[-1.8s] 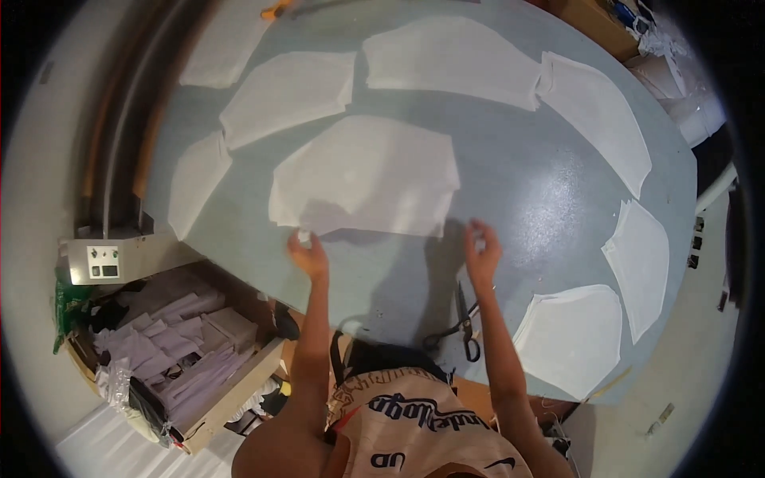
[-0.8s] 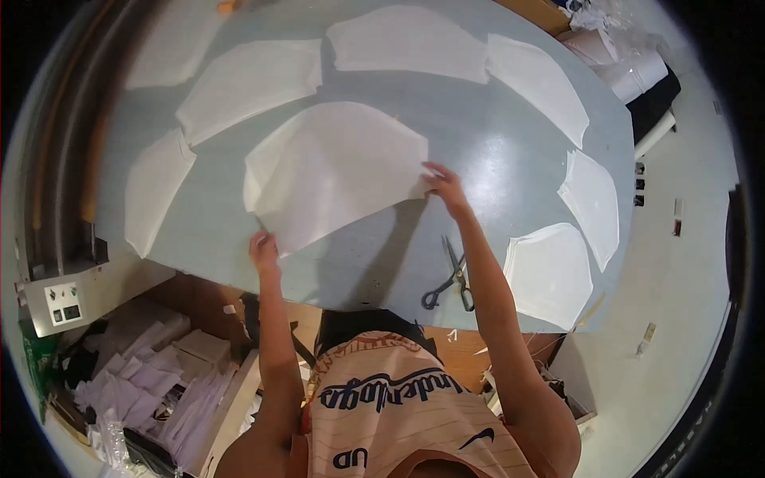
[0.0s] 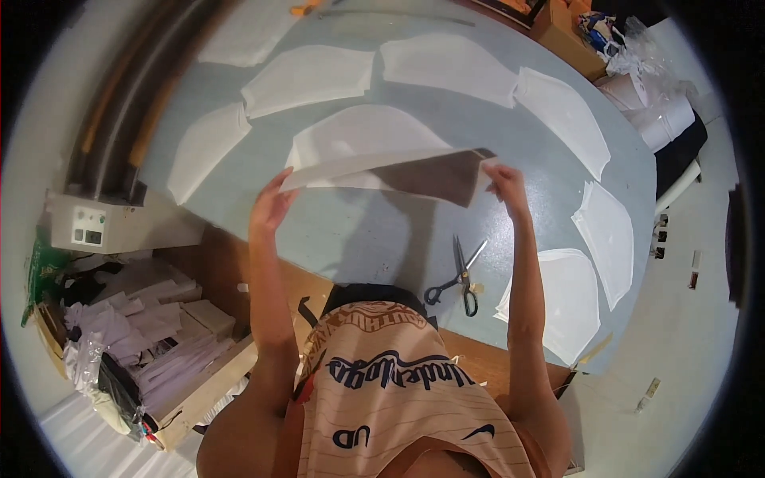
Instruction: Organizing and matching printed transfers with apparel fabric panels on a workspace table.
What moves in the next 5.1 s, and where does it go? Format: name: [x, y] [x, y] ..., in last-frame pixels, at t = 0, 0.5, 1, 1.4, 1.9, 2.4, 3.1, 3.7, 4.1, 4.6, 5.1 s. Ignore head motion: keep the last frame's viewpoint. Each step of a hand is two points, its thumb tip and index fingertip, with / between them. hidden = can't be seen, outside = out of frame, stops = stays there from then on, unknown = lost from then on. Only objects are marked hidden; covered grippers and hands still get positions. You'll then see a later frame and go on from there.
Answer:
Philippines flag sleeve transfer sheet: [394, 170] [392, 168] [412, 149] [439, 82] [473, 18] [534, 6] [668, 103] [530, 154] [497, 233] [482, 266] [470, 277]
left hand: [283, 182]/[290, 172] [293, 147]/[293, 152] [304, 112]/[313, 116] [347, 25]/[357, 50] outside outside unknown
right hand: [486, 166]/[486, 179] [494, 160]/[499, 176] [514, 147]/[506, 149] [532, 88]/[523, 93] [585, 62]/[589, 71] [669, 99]/[663, 104] unknown

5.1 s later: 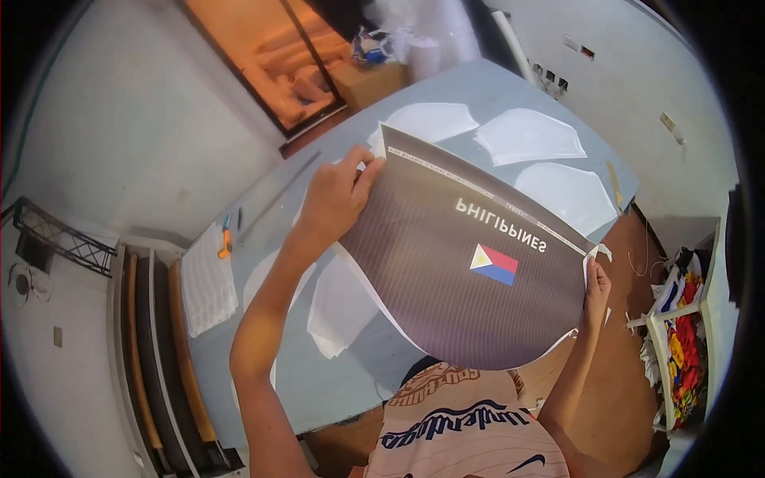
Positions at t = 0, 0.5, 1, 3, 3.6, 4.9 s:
Philippines flag sleeve transfer sheet: [469, 263] [470, 259] [470, 259] [488, 264] [478, 266] [462, 267]
left hand: [378, 165]/[368, 167] [373, 175]/[363, 179] [373, 176]/[361, 182] [334, 190]/[334, 197] [347, 190]/[346, 193] [350, 198]/[351, 204]
right hand: [593, 262]/[582, 270] [588, 244]/[578, 255] [586, 242]/[576, 248] [606, 237]/[592, 240] [601, 240]/[591, 242] [592, 234]/[581, 232]

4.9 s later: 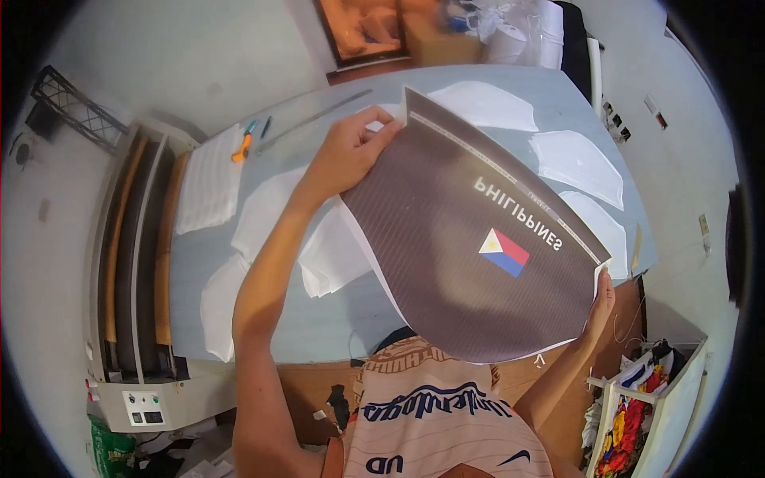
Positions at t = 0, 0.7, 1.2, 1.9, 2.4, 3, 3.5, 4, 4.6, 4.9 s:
Philippines flag sleeve transfer sheet: [478, 245] [481, 247] [480, 250] [492, 248] [488, 252] [494, 258] [482, 280] [477, 281] stops
left hand: [397, 127]/[394, 134] [395, 129]/[392, 136] [395, 132]/[391, 139] [419, 160]/[416, 159] [408, 164]/[410, 167] [411, 156]/[412, 163] [387, 214]/[377, 220] [390, 280]/[378, 281] [386, 267]/[384, 265] [377, 258]/[378, 254]
right hand: [605, 274]/[596, 266] [605, 273]/[596, 267] [602, 276]/[595, 270] [609, 273]/[602, 267] [602, 263]/[593, 264] [606, 255]/[597, 256] [579, 242]/[571, 248] [574, 241]/[565, 246] [577, 255]/[568, 258] [571, 262]/[564, 262]

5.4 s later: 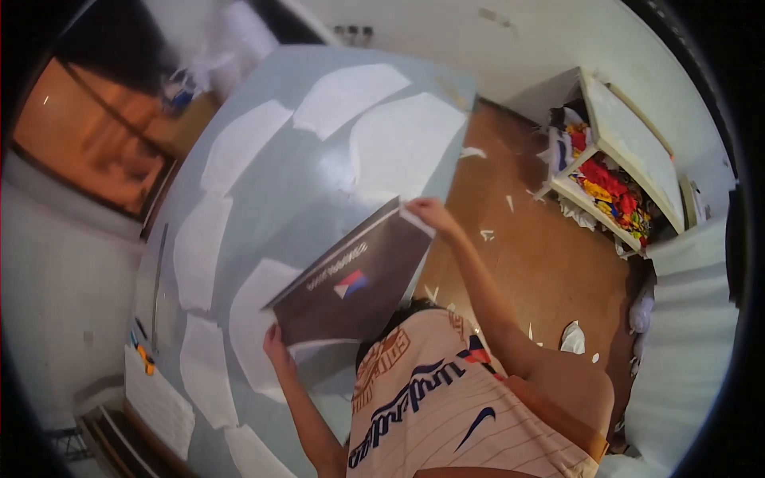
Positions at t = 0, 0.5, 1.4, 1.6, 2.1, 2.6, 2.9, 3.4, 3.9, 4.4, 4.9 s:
left hand: [277, 327]/[275, 323] [268, 325]/[267, 320] [242, 337]/[238, 331] [244, 337]/[241, 332] [247, 337]/[245, 331] [249, 332]/[248, 328] [253, 332]/[252, 328] [262, 334]/[261, 328] [264, 335]/[262, 330] [262, 332]/[263, 327] [263, 326]/[263, 322]
right hand: [404, 204]/[404, 211] [408, 202]/[407, 210] [408, 193]/[404, 202] [408, 195]/[404, 203] [409, 198]/[407, 207] [415, 195]/[414, 206] [415, 193]/[412, 201] [414, 189]/[411, 196] [409, 190]/[409, 199] [412, 194]/[414, 204] [415, 197]/[418, 209]

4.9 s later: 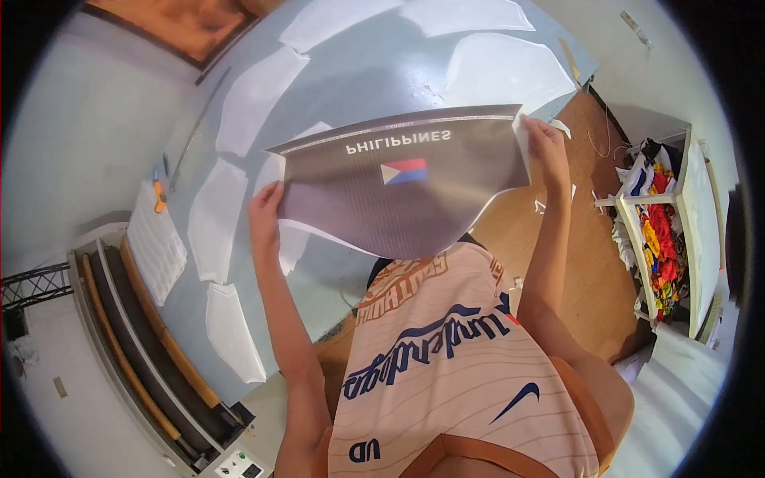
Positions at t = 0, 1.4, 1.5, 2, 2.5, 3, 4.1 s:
Philippines flag sleeve transfer sheet: [403, 179] [419, 169] [414, 162] [360, 50] [332, 2] [328, 12] [333, 11]
tiger logo sleeve transfer sheet: [290, 245] [290, 245] [290, 245] [290, 245] [290, 245] [290, 245] [263, 187]
left hand: [280, 186]/[282, 182] [308, 210]/[306, 202] [312, 206]/[310, 199] [262, 68]/[271, 65] [272, 29]/[267, 24] [286, 31]/[280, 26] [318, 238]/[294, 234]
right hand: [526, 119]/[523, 132] [524, 102]/[518, 112] [517, 93]/[510, 103] outside outside outside [336, 161]/[343, 151]

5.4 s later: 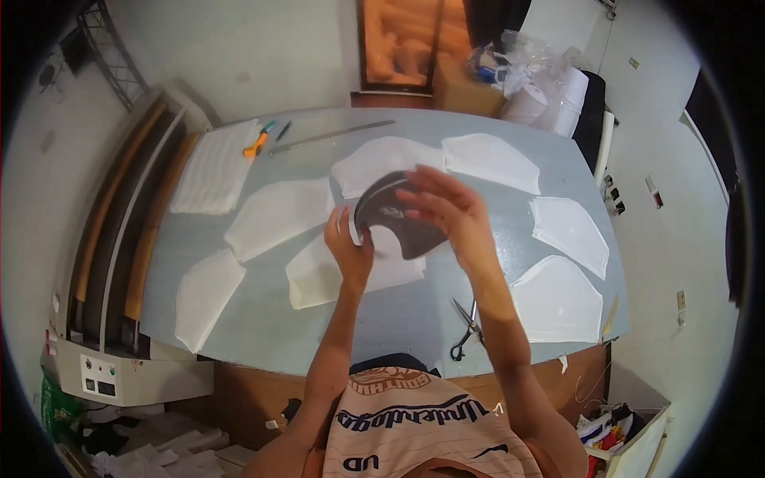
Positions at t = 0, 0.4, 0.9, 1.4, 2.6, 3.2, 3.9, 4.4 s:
tiger logo sleeve transfer sheet: [400, 215] [383, 285] [374, 274] [377, 277] [436, 307] [330, 333] [180, 315] [171, 295]
left hand: [365, 225]/[347, 208] [358, 262]/[350, 252] [367, 316]/[346, 306] [360, 327]/[358, 329] [370, 196]/[364, 177] [251, 261]/[253, 250] [126, 294]/[127, 287] [121, 294]/[122, 290]
right hand: [431, 190]/[423, 166] [423, 251]/[439, 223] [400, 309]/[412, 303] [397, 304]/[397, 307] [517, 303]/[510, 296] [396, 294]/[390, 293] [187, 261]/[194, 263] [181, 244]/[185, 242]

